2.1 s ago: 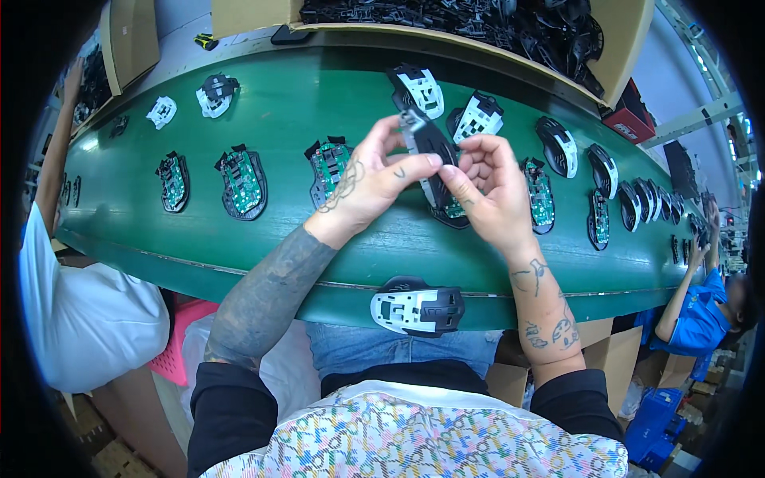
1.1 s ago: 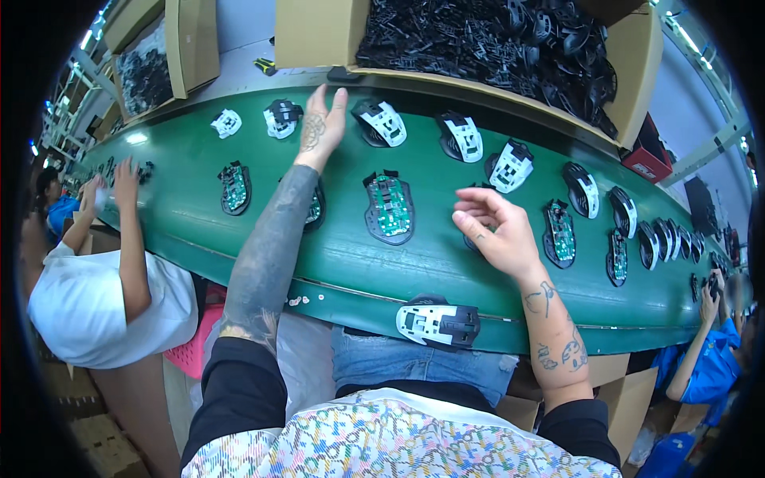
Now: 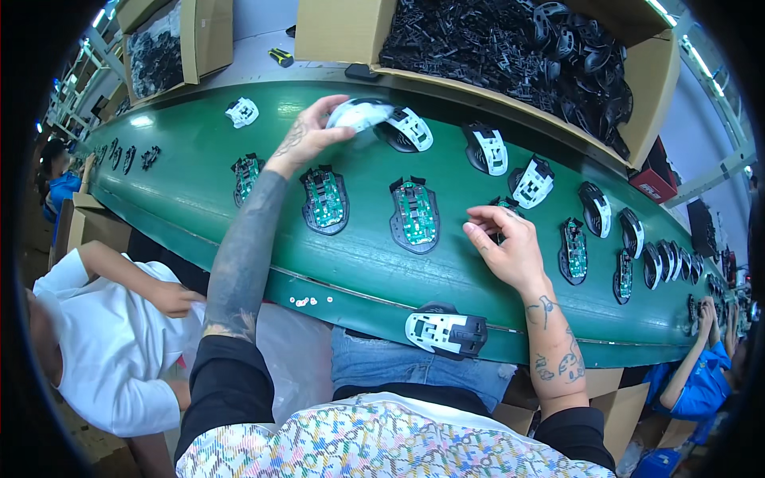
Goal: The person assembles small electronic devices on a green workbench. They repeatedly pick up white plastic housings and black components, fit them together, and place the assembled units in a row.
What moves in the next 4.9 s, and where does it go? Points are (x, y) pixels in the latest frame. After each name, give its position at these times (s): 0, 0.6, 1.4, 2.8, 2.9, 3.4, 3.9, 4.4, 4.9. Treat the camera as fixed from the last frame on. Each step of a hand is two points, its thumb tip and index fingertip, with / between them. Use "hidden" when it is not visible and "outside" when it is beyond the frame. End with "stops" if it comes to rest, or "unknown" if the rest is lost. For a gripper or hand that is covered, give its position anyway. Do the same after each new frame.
white plastic mouse housing: (357, 116) (385, 121) (442, 165) (442, 173) (441, 173) (437, 177) stops
left hand: (352, 130)/(345, 101) (352, 114)/(392, 104) (450, 159)/(458, 151) (463, 176)/(460, 162) (463, 175)/(459, 161) (469, 181)/(466, 160) (469, 181)/(464, 165) (471, 184)/(465, 165) (473, 188)/(467, 160)
right hand: (469, 230)/(473, 215) (522, 95)/(528, 88) (539, 76)/(537, 74) (521, 93)/(528, 99) (524, 96)/(531, 101) (529, 91)/(534, 80) (532, 91)/(535, 79) (536, 99)/(542, 87) (543, 103)/(552, 92)

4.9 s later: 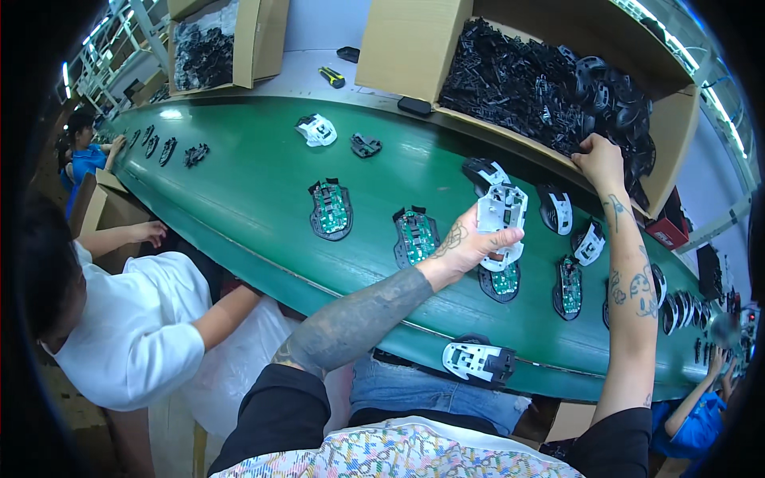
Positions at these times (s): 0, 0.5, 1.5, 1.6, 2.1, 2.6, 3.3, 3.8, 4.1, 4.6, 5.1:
white plastic mouse housing: (502, 223) (499, 221) (500, 224) (500, 223) (491, 231) (507, 303) (494, 295) (484, 297) (481, 290) (478, 297) (477, 290)
black plastic bracket: hidden hidden hidden hidden (569, 179) (542, 243) (524, 254) (522, 250) (517, 235) (521, 253) (518, 245)
left hand: (519, 233)/(513, 207) (518, 230)/(510, 210) (520, 232)/(513, 215) (520, 230)/(512, 214) (467, 176)/(498, 210) (532, 280)/(520, 256) (512, 275)/(513, 251) (515, 272)/(513, 255) (518, 254)/(524, 241) (518, 271)/(520, 257) (517, 263)/(523, 255)
right hand: (578, 158)/(586, 147) (584, 158)/(588, 148) (576, 153)/(579, 138) (576, 152)/(578, 137) (580, 182)/(565, 164) (555, 252)/(541, 221) (527, 266)/(530, 239) (528, 260)/(530, 233) (534, 255)/(533, 239) (534, 264)/(527, 261) (532, 255)/(533, 239)

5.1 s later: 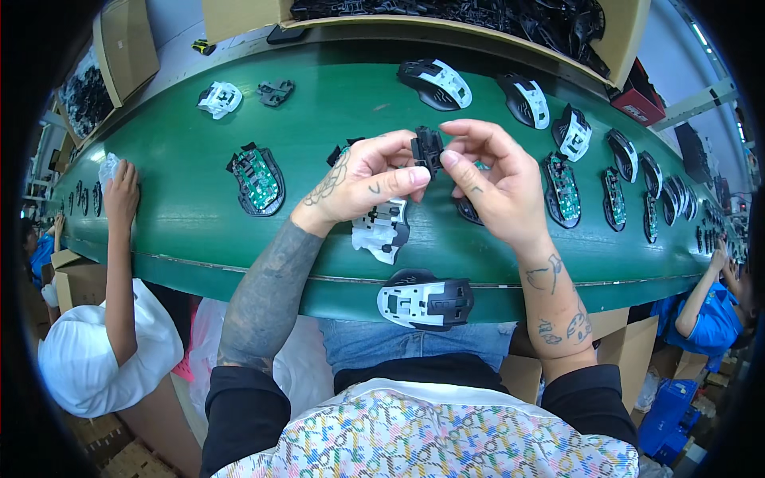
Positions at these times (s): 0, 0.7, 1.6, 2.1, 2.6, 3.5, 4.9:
white plastic mouse housing: (381, 225) (393, 225) (381, 217) (387, 218) (400, 219) (338, 128) (386, 132)
black plastic bracket: (427, 149) (433, 162) (425, 150) (428, 151) (438, 156) (403, 182) hidden
small black side-button piece: hidden hidden hidden hidden hidden (385, 123) (459, 134)
left hand: (423, 176)/(438, 161) (430, 188)/(429, 169) (413, 158)/(410, 177) (415, 172)/(404, 179) (422, 173)/(410, 173) (262, 92)/(338, 88) (391, 122)/(366, 77)
right hand: (447, 158)/(444, 136) (448, 183)/(447, 152) (444, 164)/(435, 139) (432, 173)/(434, 145) (439, 174)/(439, 147) (446, 151)/(446, 139) (453, 151)/(460, 138)

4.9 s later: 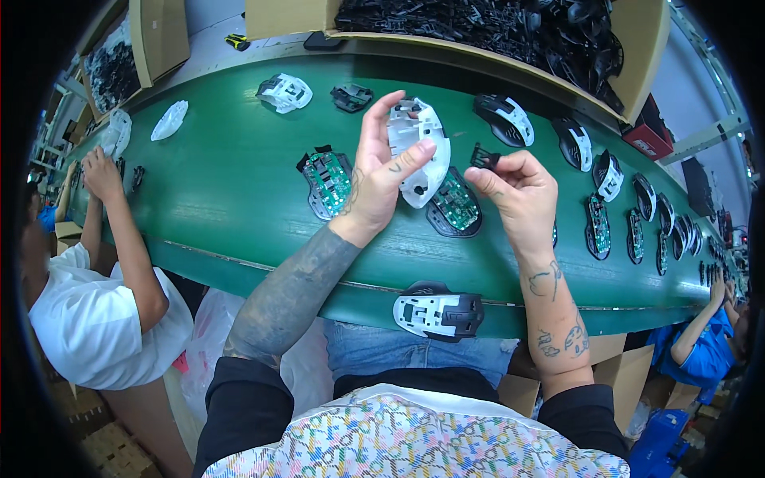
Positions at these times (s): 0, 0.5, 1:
white plastic mouse housing: (417, 149) (437, 183) (431, 171)
small black side-button piece: (484, 158) (459, 174) (454, 160)
left hand: (424, 140)/(403, 95) (436, 145)/(454, 140) (443, 151)/(429, 123)
right hand: (477, 173)/(484, 161) (486, 180)/(474, 166) (457, 185)/(465, 161)

